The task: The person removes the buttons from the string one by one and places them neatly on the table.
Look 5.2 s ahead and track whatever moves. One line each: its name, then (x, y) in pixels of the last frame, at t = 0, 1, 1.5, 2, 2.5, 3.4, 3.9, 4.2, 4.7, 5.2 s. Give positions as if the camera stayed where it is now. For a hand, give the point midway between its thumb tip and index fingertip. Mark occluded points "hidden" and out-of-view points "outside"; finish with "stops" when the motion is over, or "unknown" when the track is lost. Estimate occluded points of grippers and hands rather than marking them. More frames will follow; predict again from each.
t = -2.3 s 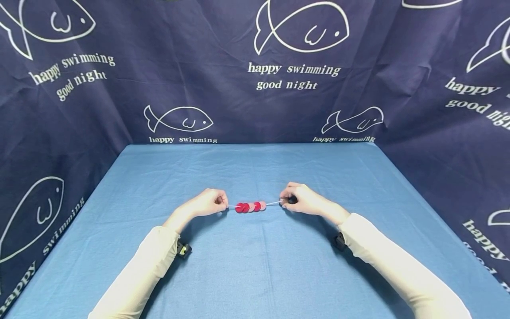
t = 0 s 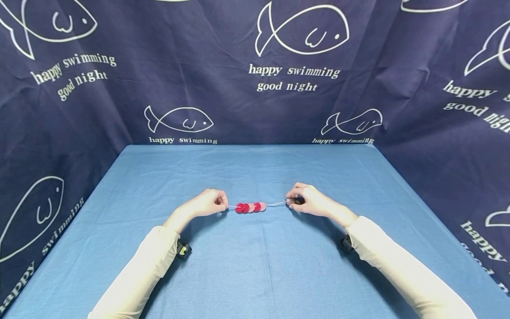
brown button: (290, 201) (297, 202) (301, 202) (306, 202) (312, 202) (315, 202) (315, 203) (314, 203) hidden hidden
right hand: (293, 202) (301, 203) (306, 202) (310, 202) (316, 202) (319, 203) (319, 205) (318, 204) (309, 198) (289, 197)

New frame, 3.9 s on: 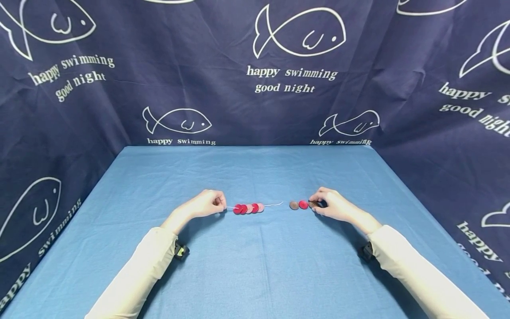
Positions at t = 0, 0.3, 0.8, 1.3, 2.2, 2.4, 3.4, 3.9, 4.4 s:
white string threaded with buttons: (245, 209) (245, 209) (245, 209) (242, 210) (236, 209) stops
pink button: (261, 207) (261, 207) (261, 207) (261, 207) (261, 207) (261, 207) (242, 205) stops
left hand: (228, 208) (227, 209) (227, 211) (223, 211) (217, 211) stops
right hand: (317, 205) (316, 205) (307, 198) (287, 198) (258, 202) (257, 203) (249, 209) stops

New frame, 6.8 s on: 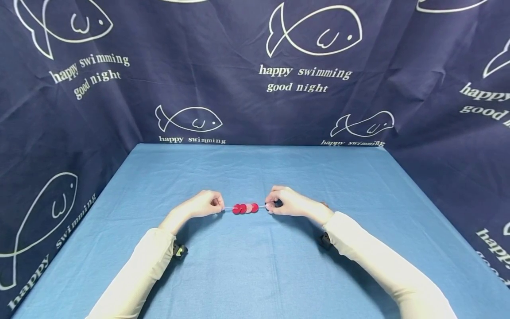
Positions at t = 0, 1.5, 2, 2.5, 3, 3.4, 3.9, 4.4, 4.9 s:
pink button: (269, 206) (281, 205) (284, 205) (286, 206) (287, 205) (289, 206) (292, 205) (296, 204) (300, 203)
right hand: (272, 209) (284, 208) (286, 207) (289, 207) (291, 207) (292, 207) (296, 205) (299, 205) (304, 203)

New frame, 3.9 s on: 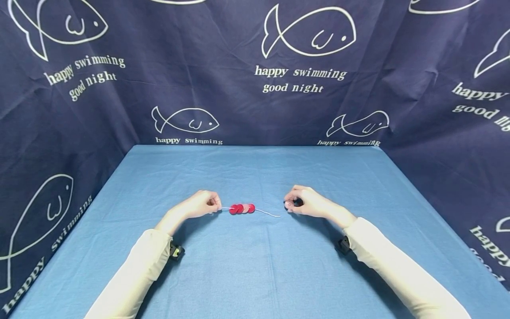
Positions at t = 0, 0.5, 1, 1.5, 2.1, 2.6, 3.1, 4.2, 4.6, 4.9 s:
pink button: (288, 205) (292, 204) (296, 203) (302, 202) (307, 202) (313, 202) (321, 202) (329, 203) stops
right hand: (292, 205) (295, 205) (300, 202) (307, 203) (312, 203) (318, 202) (326, 202) (334, 203) stops

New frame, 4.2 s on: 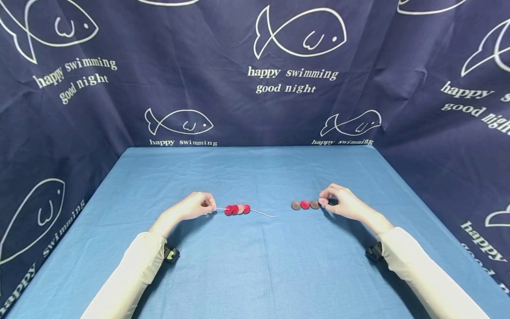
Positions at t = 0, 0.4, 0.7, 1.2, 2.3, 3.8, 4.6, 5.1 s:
right hand: (328, 202) (328, 202) (328, 203) (328, 203) (327, 204) (313, 194) (289, 195) (278, 197)

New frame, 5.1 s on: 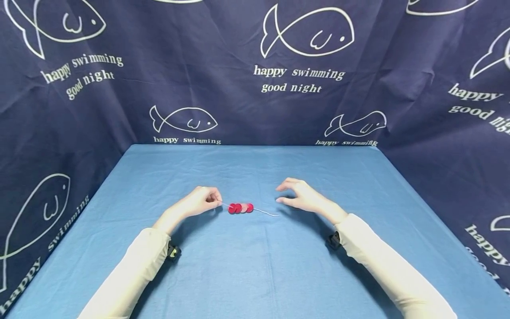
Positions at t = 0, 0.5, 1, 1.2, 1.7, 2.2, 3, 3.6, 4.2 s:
right hand: (282, 196) (273, 198) (266, 200) (263, 201) (256, 203) (253, 205) (250, 210) stops

